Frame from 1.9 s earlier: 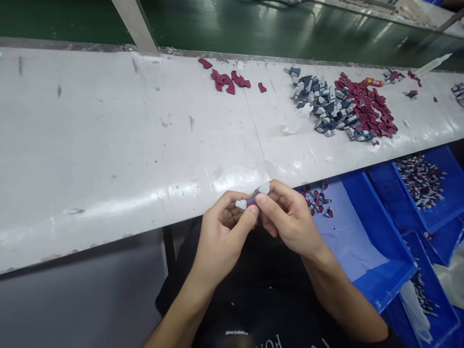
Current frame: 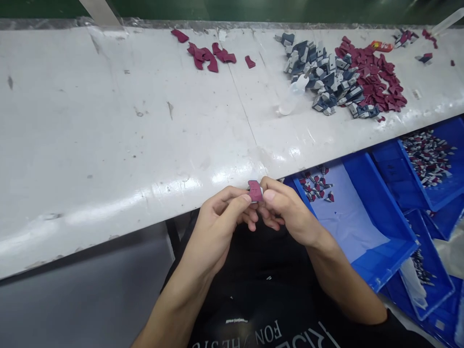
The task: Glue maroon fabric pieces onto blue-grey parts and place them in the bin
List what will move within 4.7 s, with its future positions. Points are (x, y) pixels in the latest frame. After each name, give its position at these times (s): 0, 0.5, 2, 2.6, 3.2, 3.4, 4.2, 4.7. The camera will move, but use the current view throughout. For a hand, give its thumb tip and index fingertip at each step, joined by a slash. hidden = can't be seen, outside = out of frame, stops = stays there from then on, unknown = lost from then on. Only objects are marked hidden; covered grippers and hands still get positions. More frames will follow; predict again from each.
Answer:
blue-grey part with maroon piece attached: (254, 191) (261, 198) (280, 191) (289, 187) hidden hidden hidden hidden
translucent glue bottle: (293, 96) (293, 96) (293, 96) (293, 96) (293, 96) (293, 96) (297, 108) (290, 63)
left hand: (255, 194)/(257, 208) (264, 194)/(263, 200) (282, 187)/(274, 193) (291, 178)/(288, 190) (254, 150)/(243, 151) (255, 152)/(242, 152) (246, 139)/(248, 135) (242, 134)/(245, 131)
right hand: (259, 190)/(264, 208) (254, 212)/(270, 217) (278, 204)/(279, 196) (289, 193)/(294, 196) (328, 168)/(325, 172) (319, 164)/(320, 167) (280, 102)/(290, 102) (288, 69)/(288, 62)

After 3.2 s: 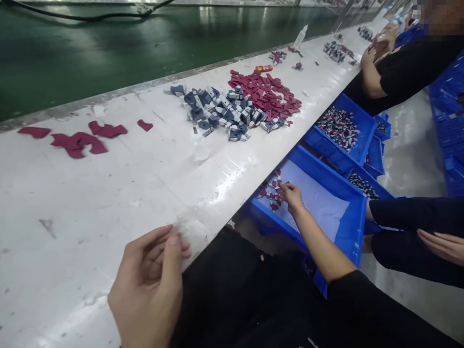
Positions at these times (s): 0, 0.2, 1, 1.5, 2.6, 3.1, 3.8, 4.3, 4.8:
translucent glue bottle: (202, 148) (202, 148) (211, 157) (186, 115) (182, 213) (164, 227) (164, 228) (167, 219) (169, 224)
left hand: (177, 230)/(170, 231) (179, 231)/(171, 230) (164, 222)/(167, 212) (158, 217)/(163, 209) (176, 254)/(142, 254) (173, 253)/(159, 254) stops
right hand: (277, 176)/(277, 179) (270, 174)/(273, 174) (192, 159)/(203, 151) (189, 120)/(185, 116) (177, 217)/(182, 206) (150, 236)/(181, 226) (150, 233)/(180, 226) (150, 221)/(182, 216) (153, 227)/(187, 221)

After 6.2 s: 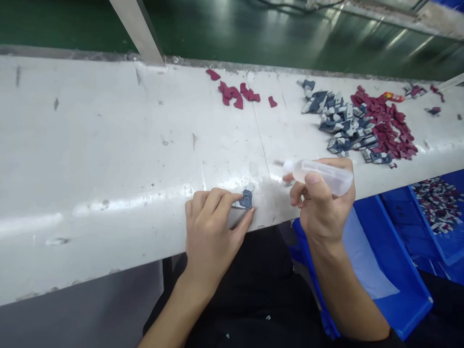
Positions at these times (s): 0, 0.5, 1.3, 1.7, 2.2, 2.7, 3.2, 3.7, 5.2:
translucent glue bottle: (323, 176) (304, 128) hidden hidden (299, 130) stops
small maroon fabric piece: (273, 102) (273, 102) hidden hidden (253, 186) (250, 202) (252, 209) (245, 204) (253, 204)
left hand: (248, 204)/(243, 201) (244, 205)/(239, 201) (242, 204)/(237, 201) (246, 204)/(239, 202) (246, 206)/(238, 203) (249, 206)/(240, 203) (249, 207)/(240, 203) (249, 206)/(241, 207) (254, 221)/(252, 211)
right hand: (301, 171)/(314, 171) (291, 126)/(307, 114) (261, 101)/(259, 96) (246, 124)/(244, 116) (256, 183)/(256, 184) (252, 196)/(253, 186) (242, 200)/(247, 193) (236, 195)/(247, 194) (235, 214)/(255, 219)

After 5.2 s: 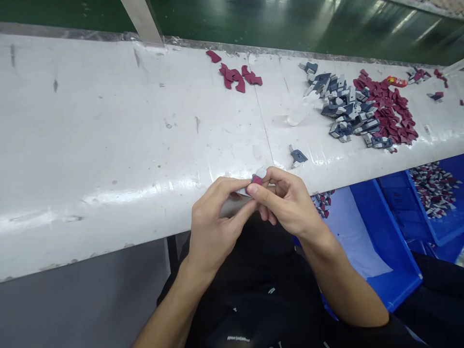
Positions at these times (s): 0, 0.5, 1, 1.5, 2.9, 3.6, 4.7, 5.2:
translucent glue bottle: (302, 110) (302, 110) (302, 110) (302, 110) (302, 110) (302, 110) (302, 110) (308, 98)
blue-grey plastic part: (254, 184) (259, 189) (266, 196) (268, 198) (273, 194) (275, 196) hidden hidden
small maroon fabric piece: (257, 181) (265, 185) (262, 200) hidden (274, 192) (276, 196) hidden hidden
left hand: (258, 198)/(256, 187) (262, 197)/(262, 192) (270, 203)/(266, 204) (268, 206)/(265, 206) (271, 195)/(272, 203) (277, 202)/(276, 211) (251, 187)/(240, 182) (253, 187)/(247, 183)
right hand: (241, 187)/(259, 196) (252, 194)/(263, 203) (257, 201)/(275, 211) (266, 192)/(281, 212) (269, 200)/(276, 217) (272, 205)/(282, 219) (375, 184)/(371, 189) (302, 91)/(308, 96)

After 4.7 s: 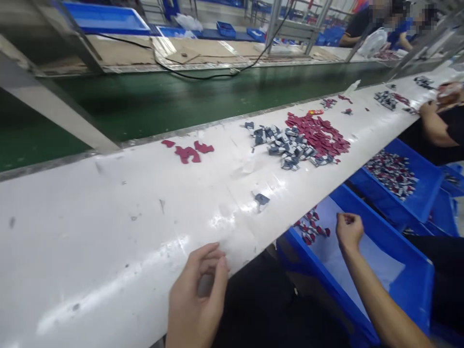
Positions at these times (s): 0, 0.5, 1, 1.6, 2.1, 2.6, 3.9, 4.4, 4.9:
translucent glue bottle: (249, 163) (252, 153) (263, 128) (233, 225) (252, 231) (249, 211) (245, 216) (250, 223) (247, 228)
blue-grey plastic part: hidden hidden hidden (215, 251) (225, 252) (223, 247) stops
right hand: (338, 196)/(338, 200) (245, 150)/(252, 151) (256, 134)/(257, 128) (210, 240)/(232, 232) (245, 244)/(242, 224) (239, 212)/(249, 218) (231, 219)/(247, 224) (234, 230)/(253, 234) (228, 238)/(248, 240)

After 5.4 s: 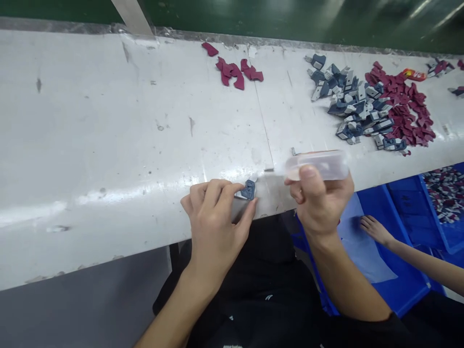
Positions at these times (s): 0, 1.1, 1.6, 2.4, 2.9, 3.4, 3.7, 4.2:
translucent glue bottle: (313, 166) hidden (299, 113) stops
blue-grey plastic part: (247, 190) (240, 189) (241, 191) (242, 190) (243, 188) (253, 189) (258, 193) (260, 202)
small maroon fabric piece: (257, 75) (248, 71) (248, 96) (250, 188) (245, 189) (250, 195) (255, 201) (260, 202)
left hand: (251, 197)/(247, 191) (243, 195)/(239, 194) (245, 195)/(238, 194) (249, 196)/(240, 193) (250, 195)/(242, 194) (254, 204)/(249, 189) (267, 206)/(265, 215) (268, 209)/(265, 219)
right hand: (295, 162)/(303, 168) (266, 92)/(246, 81) (238, 97)/(241, 102) (241, 190)/(246, 184) (233, 188)/(254, 184) (244, 189)/(256, 198) (257, 193)/(263, 208) (258, 204)/(262, 217)

